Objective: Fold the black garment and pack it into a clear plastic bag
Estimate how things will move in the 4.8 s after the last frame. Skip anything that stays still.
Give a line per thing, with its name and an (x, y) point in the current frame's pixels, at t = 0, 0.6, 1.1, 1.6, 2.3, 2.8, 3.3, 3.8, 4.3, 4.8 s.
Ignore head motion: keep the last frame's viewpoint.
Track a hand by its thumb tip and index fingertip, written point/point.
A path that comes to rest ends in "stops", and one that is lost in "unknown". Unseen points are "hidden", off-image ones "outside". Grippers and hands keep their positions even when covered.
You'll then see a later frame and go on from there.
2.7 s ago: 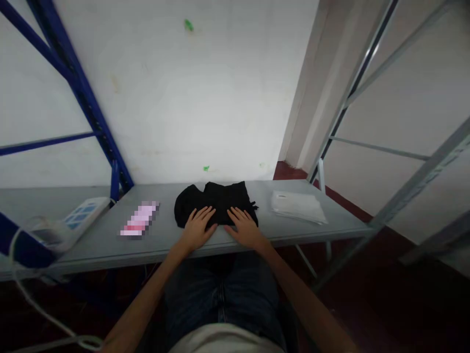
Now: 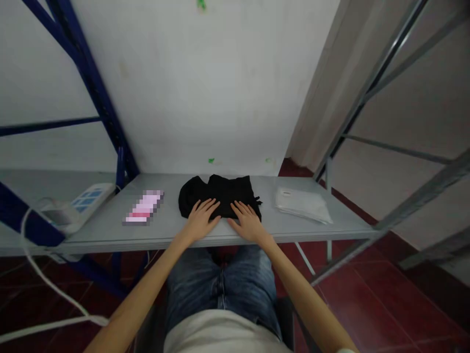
black garment: (220, 196) (220, 196) (220, 196) (224, 199) (224, 200) (221, 201) (220, 204) (221, 208) (223, 207) (222, 200)
left hand: (220, 217)/(222, 203) (220, 220)/(221, 205) (221, 213)/(221, 203) (215, 178)/(215, 174) (213, 183)/(215, 180) (198, 183)/(198, 180) (190, 187)/(194, 184) (182, 213)/(188, 211) unknown
right hand: (229, 219)/(231, 204) (229, 221)/(231, 205) (236, 226)/(235, 207) (249, 183)/(248, 177) (257, 191)/(252, 187) (255, 199)/(248, 197) (248, 214)/(243, 208) (265, 220)/(257, 217) (267, 204)/(261, 199) (260, 192)/(256, 189)

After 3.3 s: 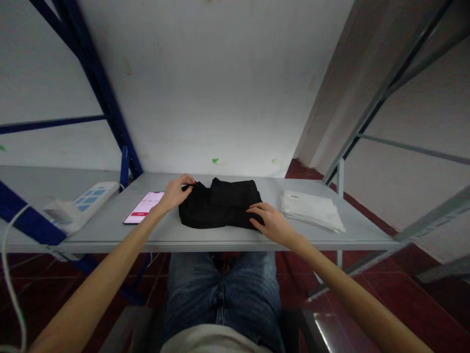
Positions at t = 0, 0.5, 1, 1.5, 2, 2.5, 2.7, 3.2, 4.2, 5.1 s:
black garment: (222, 207) (223, 212) (225, 210) (224, 202) (228, 202) (232, 198) (237, 201) (235, 201) (233, 201) (232, 203)
left hand: (191, 188)/(195, 184) (182, 215)/(188, 213) unknown
right hand: (252, 218)/(246, 212) (269, 226)/(262, 222) (272, 209)/(267, 203) (265, 195)/(261, 192) (197, 205)/(208, 189) (224, 210)/(233, 194) (243, 205)/(247, 191) (254, 196)/(252, 188) (245, 195)/(246, 188) (221, 200)/(219, 191)

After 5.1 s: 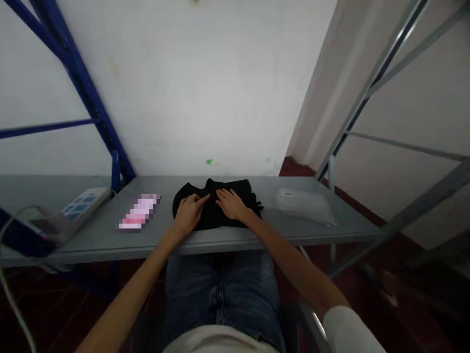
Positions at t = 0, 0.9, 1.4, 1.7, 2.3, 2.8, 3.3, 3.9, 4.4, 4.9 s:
clear plastic bag: (305, 205) (305, 205) (305, 205) (305, 205) (305, 205) (306, 205) (301, 208) (228, 196) (224, 196) (224, 201)
left hand: (202, 204)/(210, 195) (227, 212)/(223, 197) (222, 205)/(222, 201) (222, 206)/(224, 204) (216, 209)/(218, 203) (213, 213)/(214, 207) (212, 213)/(214, 207) (214, 214)/(216, 213) (200, 203)/(199, 205) (214, 216)/(211, 214)
right hand: (216, 201)/(214, 193) (242, 197)/(245, 199) (240, 193)/(241, 188) (243, 199)/(246, 196) (263, 201)/(261, 198) (285, 208)/(283, 208) (281, 199)/(280, 199) (218, 215)/(215, 212) (253, 198)/(251, 199) (253, 198)/(249, 196)

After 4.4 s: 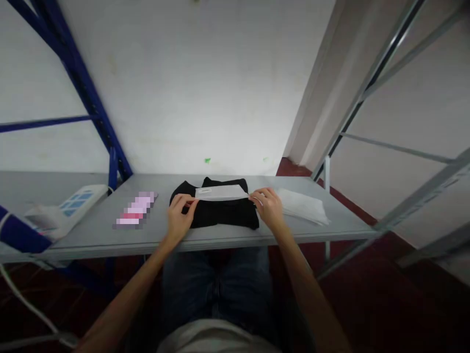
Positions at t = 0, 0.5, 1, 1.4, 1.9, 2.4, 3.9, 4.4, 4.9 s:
clear plastic bag: (222, 193) (222, 198) (218, 196) (211, 186) (207, 191) (201, 189) (195, 191) stops
left hand: (198, 201)/(197, 203) (212, 214)/(208, 212) (209, 211)/(210, 213) (202, 202)/(203, 204) (198, 199)/(199, 199) (198, 204)/(204, 198) (194, 202)/(199, 189) stops
right hand: (250, 196)/(248, 197) (249, 196)/(246, 194) (243, 197)/(239, 193) (212, 195)/(209, 195) (208, 195)/(212, 197) (208, 200)/(203, 183) (231, 195)/(237, 200) (227, 195)/(233, 196) (228, 195)/(232, 193)

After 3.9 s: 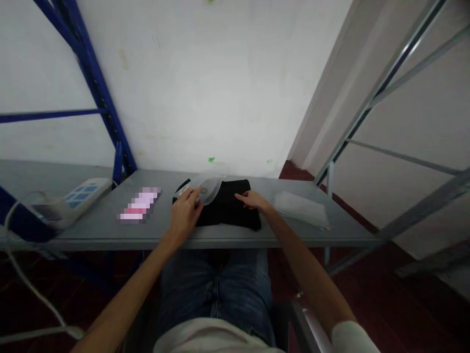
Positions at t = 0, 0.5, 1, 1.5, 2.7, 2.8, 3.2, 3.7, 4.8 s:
black garment: (229, 199) (229, 199) (230, 199) hidden hidden (212, 198) (213, 198) (209, 195) (210, 195)
left hand: (198, 201)/(204, 188) (199, 201)/(204, 189) (200, 201)/(205, 189) (200, 202)/(206, 189) (201, 205)/(210, 192) (203, 206)/(209, 195) (205, 205)/(208, 203) (200, 203)/(203, 204) (226, 204)/(228, 202)

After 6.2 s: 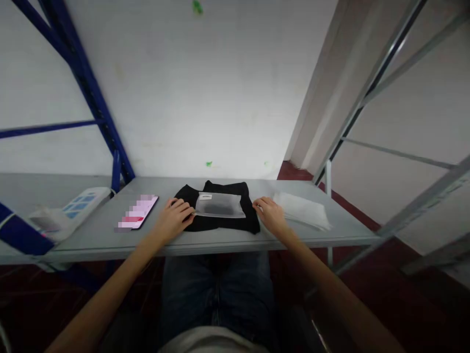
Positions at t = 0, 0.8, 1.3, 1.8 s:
black garment: (218, 207) (224, 194) stops
clear plastic bag: (219, 205) (224, 191) stops
left hand: (194, 214)/(196, 215) (206, 199)/(209, 199) (212, 217)/(213, 210) (215, 226)/(216, 210)
right hand: (254, 205)/(252, 207) (239, 196)/(240, 196) (233, 218)/(231, 205) (233, 225)/(231, 208)

